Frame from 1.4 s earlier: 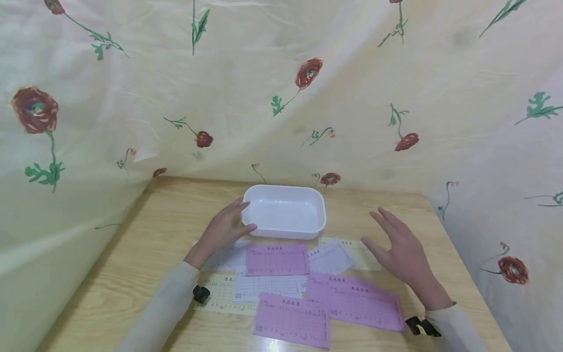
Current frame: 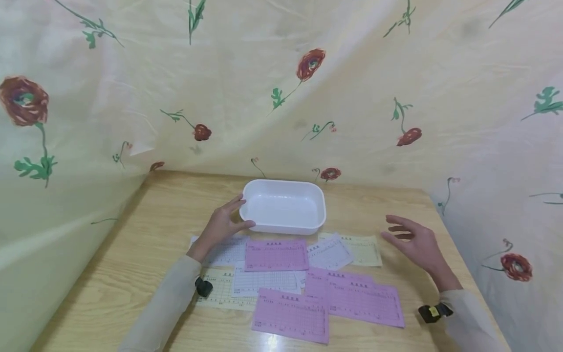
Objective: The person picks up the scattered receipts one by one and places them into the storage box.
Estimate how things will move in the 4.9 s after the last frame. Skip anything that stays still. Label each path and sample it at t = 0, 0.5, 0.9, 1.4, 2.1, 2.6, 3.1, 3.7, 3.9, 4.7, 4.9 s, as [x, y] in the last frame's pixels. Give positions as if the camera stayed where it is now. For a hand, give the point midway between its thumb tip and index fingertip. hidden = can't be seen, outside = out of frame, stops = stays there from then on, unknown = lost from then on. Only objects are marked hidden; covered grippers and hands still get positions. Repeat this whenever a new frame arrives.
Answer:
pale yellow receipt: [355, 248] [355, 248] [355, 248] [354, 248] [355, 247] [356, 243] [362, 238] [368, 229] [369, 224] [365, 210] [359, 206]
right hand: [394, 226] [385, 236] [383, 240] [381, 243] [384, 242] [391, 236] [399, 232] [409, 224] [412, 221] [408, 205] [403, 202]

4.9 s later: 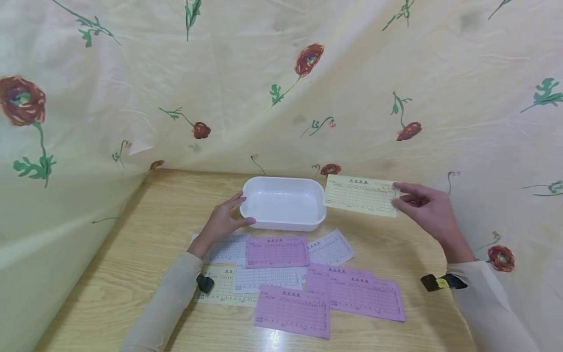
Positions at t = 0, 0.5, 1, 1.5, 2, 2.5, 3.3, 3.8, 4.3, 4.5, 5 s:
pale yellow receipt: [361, 196] [344, 188] [326, 182] [309, 183] [292, 189] [282, 196] [279, 201] [278, 207] [274, 211] stops
right hand: [403, 194] [385, 186] [364, 179] [346, 180] [326, 184] [313, 189] [306, 192] [307, 192] [312, 193] [316, 194] [342, 202]

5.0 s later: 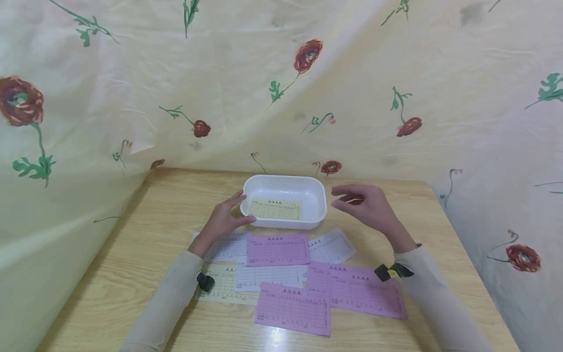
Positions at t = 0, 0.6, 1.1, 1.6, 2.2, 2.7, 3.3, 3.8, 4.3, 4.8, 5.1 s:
pink receipt: [366, 295] [366, 295] [366, 295] [366, 295] [366, 295] [366, 295] [366, 292] [366, 290] [366, 289] [373, 287] [375, 285]
right hand: [343, 198] [376, 224] [390, 247] [399, 260] [401, 274] [401, 279] [399, 285] [399, 285] [403, 287] [403, 277] [405, 274]

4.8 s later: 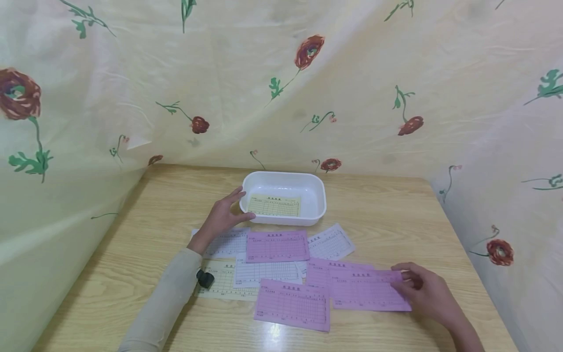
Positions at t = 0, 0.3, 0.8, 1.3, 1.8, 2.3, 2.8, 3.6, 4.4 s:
pink receipt: [371, 290] [373, 289] [373, 277] [373, 260] [364, 244] [348, 226] [330, 208] [304, 190] [280, 188]
right hand: [402, 280] [404, 276] [411, 266] [413, 251] [405, 235] [387, 217] [368, 199] [339, 180] [310, 177]

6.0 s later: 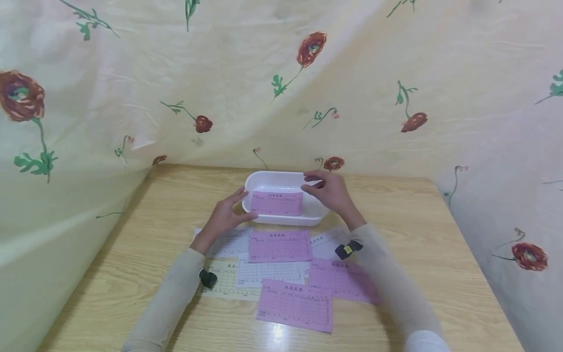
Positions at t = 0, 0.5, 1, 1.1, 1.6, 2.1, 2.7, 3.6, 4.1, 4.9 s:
pink receipt: [342, 281] [342, 281] [342, 281] [342, 281] [342, 281] [342, 281] [342, 281] [346, 276] [346, 275] [350, 272]
right hand: [312, 182] [331, 187] [359, 201] [364, 204] [384, 230] [388, 250] [385, 262] [379, 266] [379, 267] [385, 262]

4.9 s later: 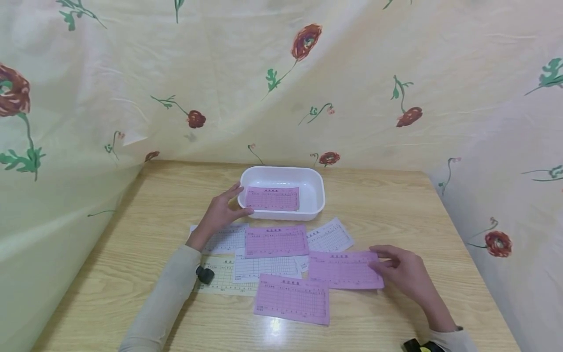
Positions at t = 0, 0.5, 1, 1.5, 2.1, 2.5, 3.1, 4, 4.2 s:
pink receipt: [346, 270] [354, 263] [359, 254] [359, 233] [351, 210] [339, 197] [316, 185] [289, 182] [285, 183]
right hand: [380, 258] [390, 252] [398, 242] [401, 224] [395, 201] [382, 188] [356, 176] [324, 171] [319, 173]

